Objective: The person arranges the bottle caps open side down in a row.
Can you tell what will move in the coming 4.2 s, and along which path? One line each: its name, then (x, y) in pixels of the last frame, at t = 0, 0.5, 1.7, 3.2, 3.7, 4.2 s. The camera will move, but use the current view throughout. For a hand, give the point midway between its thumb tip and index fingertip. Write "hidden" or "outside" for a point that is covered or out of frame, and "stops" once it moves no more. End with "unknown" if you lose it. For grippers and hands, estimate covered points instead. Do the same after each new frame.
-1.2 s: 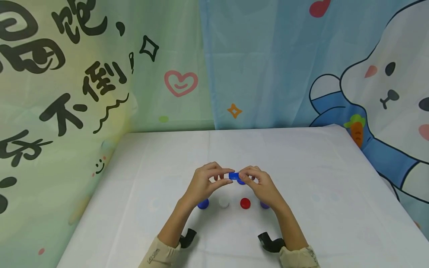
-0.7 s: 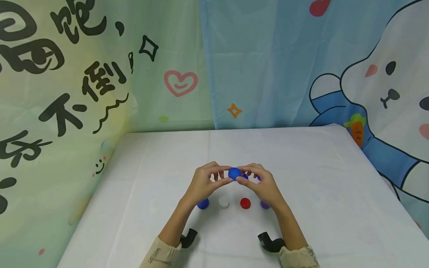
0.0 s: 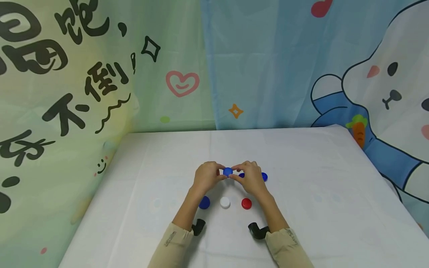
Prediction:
large dark blue bottle cap: (243, 177) hidden (244, 179) (251, 177) stops
left hand: (231, 172) (225, 179) (243, 179) (250, 175) stops
right hand: (235, 171) (232, 178) (250, 178) (258, 179) (258, 179) (261, 175)

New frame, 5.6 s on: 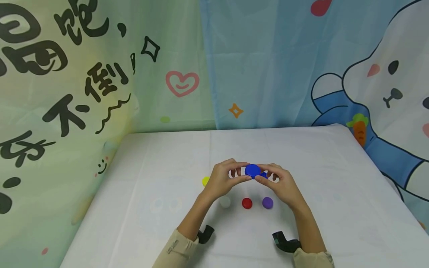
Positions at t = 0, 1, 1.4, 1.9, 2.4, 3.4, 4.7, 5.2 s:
large dark blue bottle cap: (253, 171) (248, 177) (247, 180) stops
left hand: (254, 171) (248, 178) (247, 180) (263, 172) (266, 174) stops
right hand: (260, 171) (253, 177) (253, 179) (269, 171) (270, 175) (275, 177) stops

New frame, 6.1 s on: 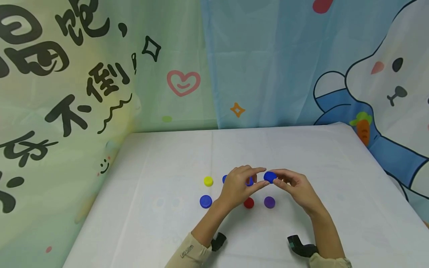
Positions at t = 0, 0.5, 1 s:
small dark blue bottle cap: (270, 177) (274, 168) (269, 175)
left hand: (271, 176) (275, 168) (270, 175)
right hand: (275, 175) (280, 167) (275, 174)

